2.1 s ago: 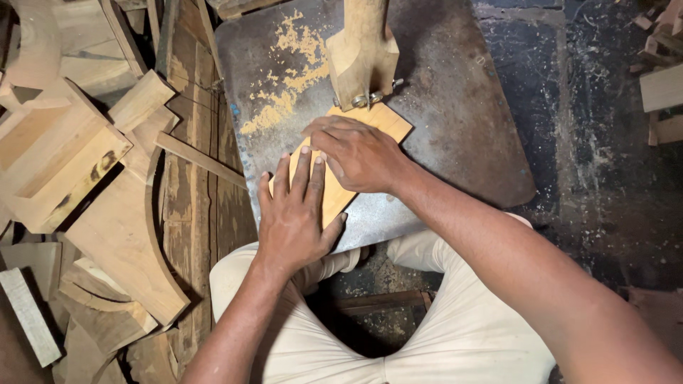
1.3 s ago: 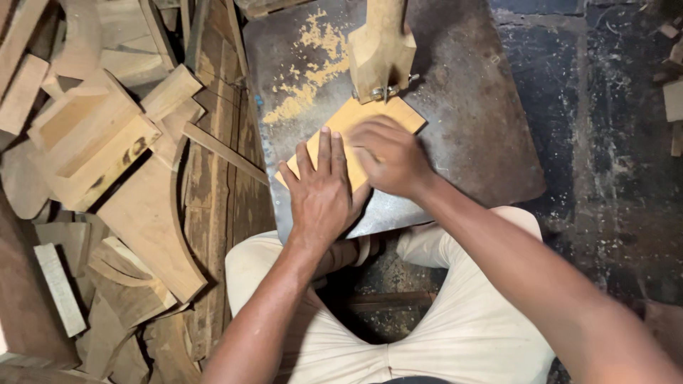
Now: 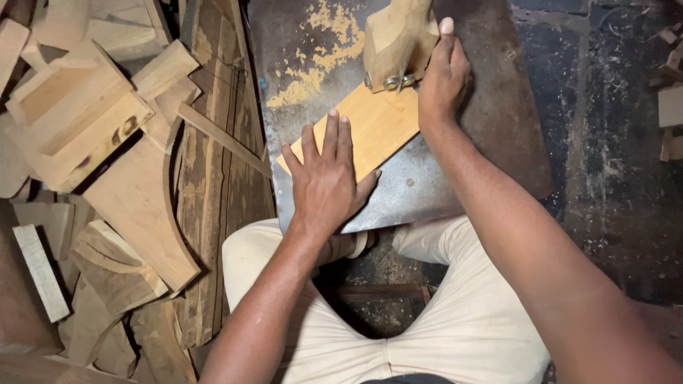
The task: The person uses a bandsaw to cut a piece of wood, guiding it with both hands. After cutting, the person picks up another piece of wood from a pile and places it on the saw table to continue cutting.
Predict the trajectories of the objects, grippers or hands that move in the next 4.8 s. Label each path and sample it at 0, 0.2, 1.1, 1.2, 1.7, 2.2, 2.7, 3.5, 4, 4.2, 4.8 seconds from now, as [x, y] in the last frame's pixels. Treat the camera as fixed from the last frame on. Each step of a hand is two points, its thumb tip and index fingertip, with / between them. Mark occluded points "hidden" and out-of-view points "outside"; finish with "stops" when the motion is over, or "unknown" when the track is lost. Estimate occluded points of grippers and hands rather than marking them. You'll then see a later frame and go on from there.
rectangular yellow wooden board: [357, 132] [357, 131] [353, 128] [352, 128] [348, 127] [347, 121] [346, 120] [348, 117] stops
left hand: [374, 174]/[338, 118] [374, 174]/[339, 118] [368, 172]/[338, 113] [367, 171]/[338, 111] [364, 172]/[336, 107] [361, 167]/[337, 97] [357, 166]/[337, 97] [354, 164]/[337, 94] [354, 162]/[339, 92] [385, 150]/[341, 86] [389, 147]/[344, 81]
right hand: [448, 23]/[431, 38] [449, 23]/[431, 32] [452, 29]/[435, 32] [451, 27]/[434, 33] [451, 29]/[433, 34] [452, 30]/[436, 33] [452, 32]/[436, 36] [455, 31]/[436, 37] [459, 30]/[439, 31] [456, 34]/[438, 35] [476, 26]/[436, 31]

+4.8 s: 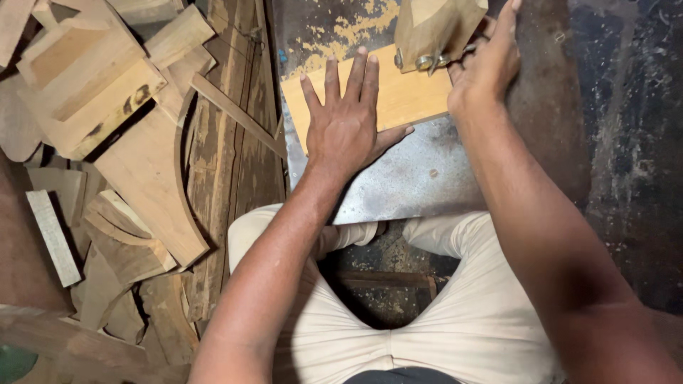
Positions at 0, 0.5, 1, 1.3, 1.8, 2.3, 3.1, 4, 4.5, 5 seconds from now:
rectangular yellow wooden board: [367, 94] [363, 94] [365, 90] [363, 89] [363, 85] [364, 81] [362, 79] [363, 79] [370, 90] [370, 90]
left hand: [410, 133]/[368, 59] [405, 132]/[365, 58] [401, 133]/[369, 52] [399, 135]/[369, 51] [397, 133]/[371, 48] [395, 132]/[374, 45] [366, 125]/[376, 47] [317, 34]/[314, 37] [313, 55]/[312, 55] [310, 54]/[308, 57]
right hand: [519, 4]/[471, 9] [502, 6]/[480, 2] [503, 10]/[476, 5] [497, 12]/[478, 2] [495, 15]/[477, 4] [493, 20]/[475, 10] [331, 114]/[336, 81] [323, 117]/[332, 62] [331, 105]/[340, 80] [319, 115]/[332, 61]

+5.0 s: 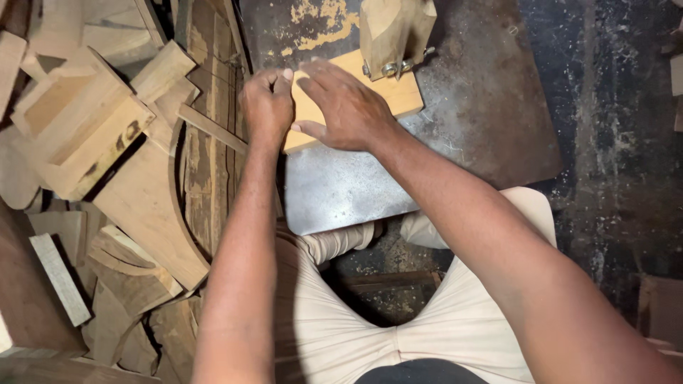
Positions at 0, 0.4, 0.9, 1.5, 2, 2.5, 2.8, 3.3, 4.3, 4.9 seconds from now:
left hand: [285, 72]/[284, 74] [285, 75]/[284, 75] [286, 70]/[283, 72] [285, 66]/[284, 65] [286, 65]/[286, 64] [287, 65]/[285, 62] [287, 64]/[285, 62] [287, 61]/[285, 59] [290, 53]/[288, 51] [290, 52]/[290, 50]
right hand: [299, 127]/[305, 76] [300, 125]/[304, 72] [297, 123]/[303, 70] [294, 125]/[304, 69] [294, 126]/[303, 68] [291, 129]/[302, 69] [289, 130]/[301, 68] [291, 141]/[298, 68] [291, 134]/[296, 63] [289, 129]/[297, 59]

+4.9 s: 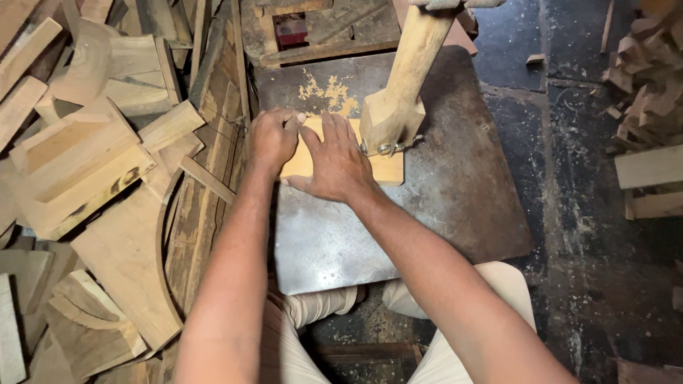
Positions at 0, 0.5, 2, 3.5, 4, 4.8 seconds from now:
rectangular yellow wooden board: [339, 150] [339, 148] [328, 145] stops
left hand: [299, 117]/[299, 115] [294, 127]/[293, 104] [342, 119]/[334, 103] [333, 121]/[326, 111] stops
right hand: [292, 181]/[306, 123] [305, 179]/[305, 124] [399, 185]/[398, 175] [380, 94]/[378, 92] [381, 69]/[372, 69] [384, 183]/[396, 168]

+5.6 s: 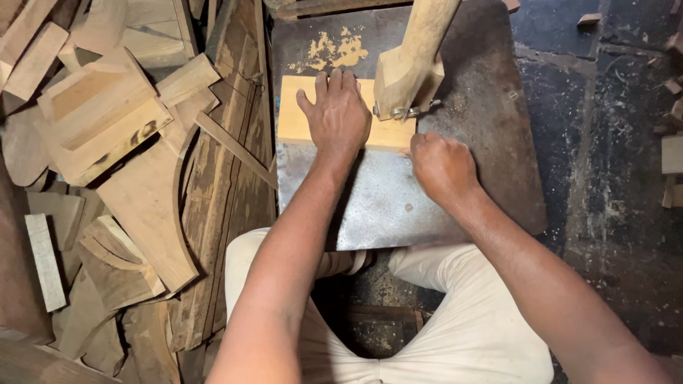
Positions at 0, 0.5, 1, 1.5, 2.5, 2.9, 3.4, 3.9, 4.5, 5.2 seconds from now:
rectangular yellow wooden board: [348, 113] [348, 112] [349, 110] [350, 108] [360, 98] [357, 93] [344, 98] [341, 96] [343, 97] [350, 103]
left hand: [355, 86]/[350, 82] [356, 82]/[352, 80] [358, 82]/[354, 73] [359, 82]/[358, 73] [353, 98]/[358, 70] [354, 86]/[350, 60] [357, 76]/[356, 61] [363, 76]/[360, 62] [365, 76]/[364, 65] [346, 78]/[343, 61]
right hand: [411, 149]/[423, 150] [402, 154]/[419, 152] [416, 155]/[419, 154] [404, 154]/[412, 157] [422, 150]/[420, 143] [421, 150]/[417, 143] [399, 154]/[392, 147] [394, 152]/[390, 150] [394, 158]/[393, 153] [414, 51]/[400, 60]

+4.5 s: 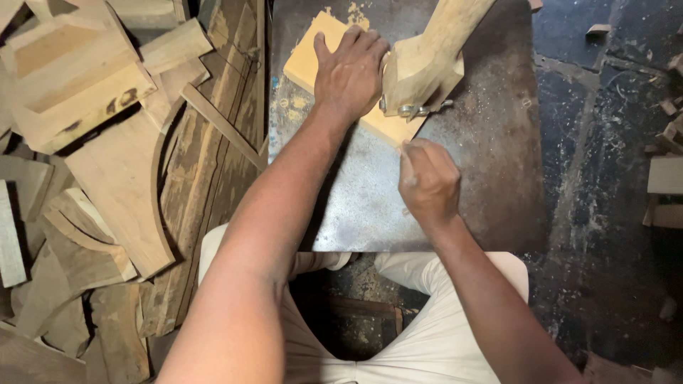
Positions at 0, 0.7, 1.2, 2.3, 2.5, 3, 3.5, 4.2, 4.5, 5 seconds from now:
rectangular yellow wooden board: [360, 79] [361, 85] [363, 83] [369, 80] [369, 80] [372, 77] [373, 75] [375, 77] [376, 71] [379, 69]
left hand: [384, 58]/[383, 45] [363, 58]/[361, 37] [345, 60]/[330, 35] [350, 65]/[341, 37] [351, 66]/[341, 36] [353, 63]/[346, 34] [353, 64]/[346, 33] [355, 55]/[352, 33] [357, 54]/[357, 34] [359, 48]/[362, 32]
right hand: [408, 152]/[409, 147] [435, 34]/[419, 43] [455, 28]/[432, 39] [472, 36]/[448, 37] [478, 40]/[450, 38] [468, 38]/[445, 43] [479, 37]/[450, 36] [467, 41]/[445, 38] [447, 42]/[443, 41] [460, 46]/[460, 43]

